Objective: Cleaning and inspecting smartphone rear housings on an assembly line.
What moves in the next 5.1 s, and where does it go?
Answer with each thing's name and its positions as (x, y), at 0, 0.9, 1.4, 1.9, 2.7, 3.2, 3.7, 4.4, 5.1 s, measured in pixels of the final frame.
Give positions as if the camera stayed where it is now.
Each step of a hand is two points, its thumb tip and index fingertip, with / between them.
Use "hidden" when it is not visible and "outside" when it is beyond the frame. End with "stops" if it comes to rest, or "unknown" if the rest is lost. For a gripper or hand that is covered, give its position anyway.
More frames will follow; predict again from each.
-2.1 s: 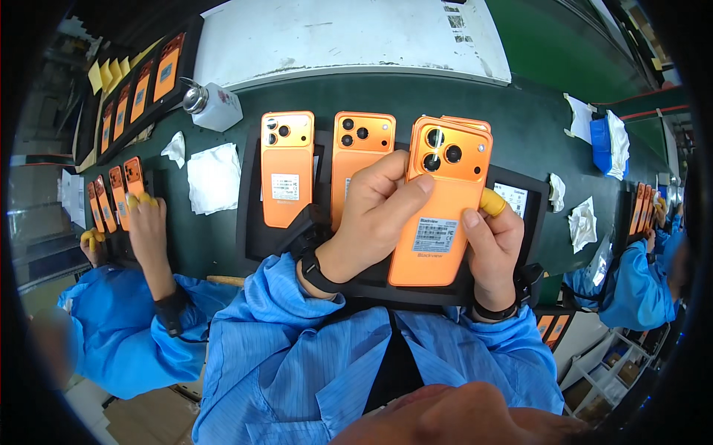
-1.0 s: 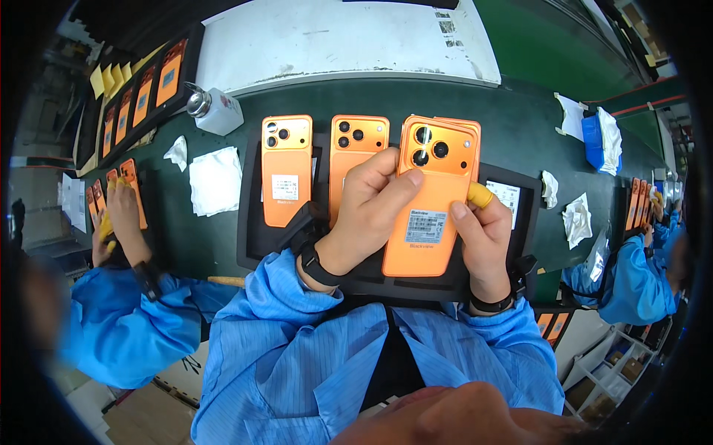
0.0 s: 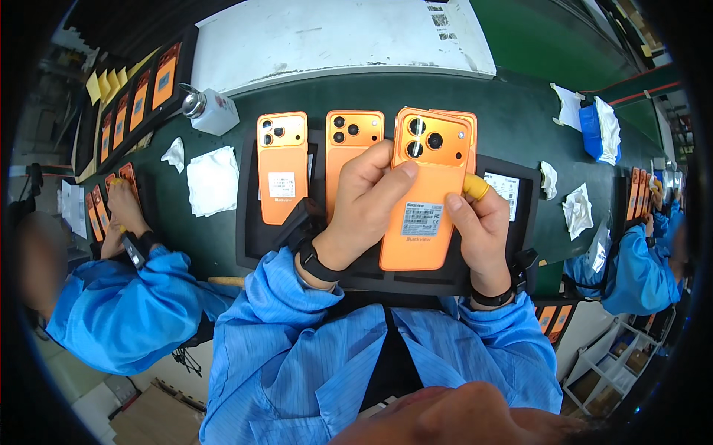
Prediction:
orange smartphone with grey label: (424, 191) (425, 193) (425, 194) (426, 195) (392, 194) (389, 174) (390, 171) (388, 175) (398, 198)
left hand: (407, 166)/(427, 156) (412, 167)/(428, 161) (413, 169)/(426, 162) (405, 159)/(425, 146) (369, 147)/(387, 131) (365, 129)/(378, 128) (365, 125)/(376, 129) (368, 133)/(371, 137) (381, 154)/(400, 147)
right hand: (450, 196)/(440, 176) (451, 197)/(440, 177) (451, 200)/(441, 178) (452, 200)/(442, 175) (412, 196)/(407, 191) (406, 173)/(397, 161) (406, 171)/(398, 159) (405, 171)/(396, 163) (416, 196)/(407, 186)

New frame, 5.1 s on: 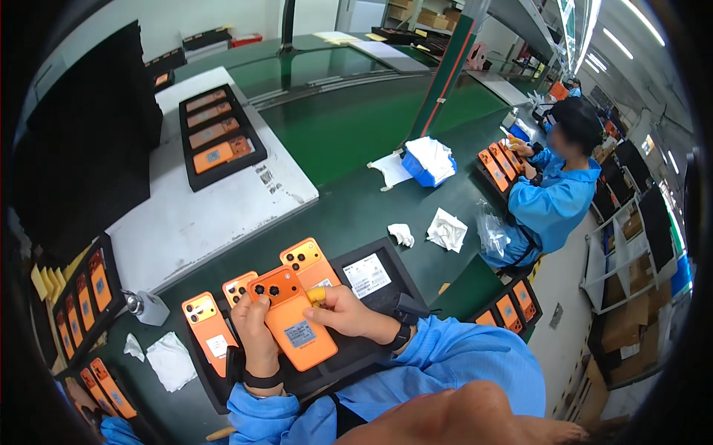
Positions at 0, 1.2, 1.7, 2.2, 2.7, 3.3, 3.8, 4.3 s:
orange smartphone with grey label: (292, 318) (281, 309) (298, 309) (305, 314) stops
left hand: (263, 297)/(273, 287) (251, 288)/(258, 286) (271, 287)/(281, 280) (271, 297)/(286, 282) stops
right hand: (304, 311)/(296, 308) (293, 306)/(289, 301) (315, 304)/(303, 298) (323, 303)/(313, 297) stops

